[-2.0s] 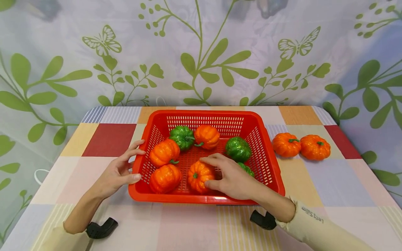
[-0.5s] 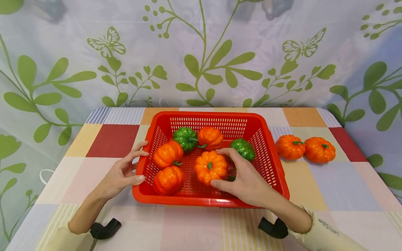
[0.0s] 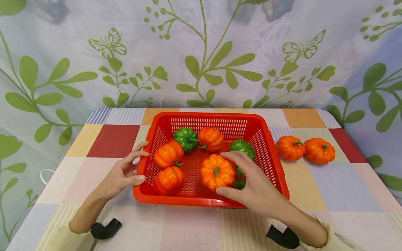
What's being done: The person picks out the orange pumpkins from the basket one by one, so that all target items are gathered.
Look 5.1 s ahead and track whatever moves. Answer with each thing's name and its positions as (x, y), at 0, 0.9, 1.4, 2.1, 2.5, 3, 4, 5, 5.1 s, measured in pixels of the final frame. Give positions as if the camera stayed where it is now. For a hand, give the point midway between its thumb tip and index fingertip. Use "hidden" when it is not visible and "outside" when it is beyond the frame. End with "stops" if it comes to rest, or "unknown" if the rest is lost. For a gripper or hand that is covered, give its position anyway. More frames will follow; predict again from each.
orange pumpkin: (217, 173) (253, 181) (270, 184) (296, 178) (314, 169) (311, 171) (305, 174) stops
right hand: (220, 172) (254, 180) (271, 185) (300, 179) (320, 169) (319, 170) (312, 173) stops

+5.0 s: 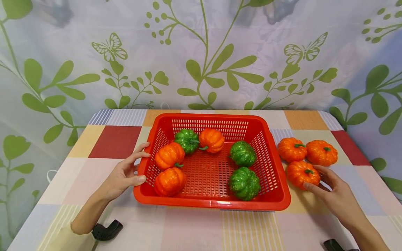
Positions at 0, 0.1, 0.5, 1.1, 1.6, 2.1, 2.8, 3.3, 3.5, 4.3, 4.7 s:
right hand: (312, 175) (312, 174) (313, 175) (315, 174) (325, 170) (322, 174) (283, 171) (256, 168) (242, 172) (189, 176) (174, 177)

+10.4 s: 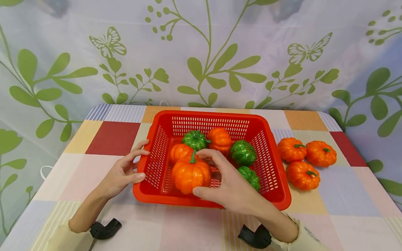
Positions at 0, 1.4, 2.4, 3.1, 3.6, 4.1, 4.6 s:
orange pumpkin: (191, 175) (225, 182) (270, 177) (313, 181) (339, 182) (350, 181) (351, 180)
right hand: (196, 172) (230, 182) (269, 178) (309, 178) (333, 179) (346, 180) (348, 176)

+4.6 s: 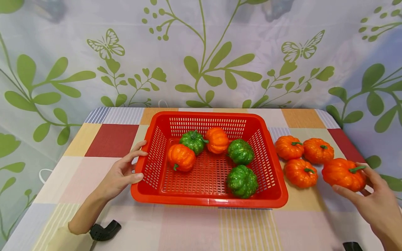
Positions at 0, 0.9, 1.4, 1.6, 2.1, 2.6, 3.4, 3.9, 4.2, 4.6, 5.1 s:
orange pumpkin: (344, 175) (334, 176) (332, 176) stops
right hand: (345, 173) (342, 174) (340, 175) (339, 175) (342, 174) (339, 174) (294, 160) (249, 152) (235, 142) (223, 133) (219, 135)

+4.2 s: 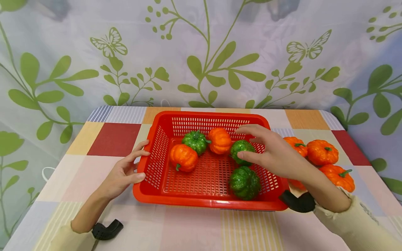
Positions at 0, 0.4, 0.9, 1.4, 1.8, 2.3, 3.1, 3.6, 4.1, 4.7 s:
orange pumpkin: (219, 141) (219, 141) (219, 141) (218, 141) (219, 143) (220, 143) (221, 144) (222, 145) (225, 148) (232, 152)
right hand: (239, 143) (226, 134) (221, 136) (221, 138) (221, 138) (223, 137) (222, 139) (223, 140) (226, 144) (236, 148)

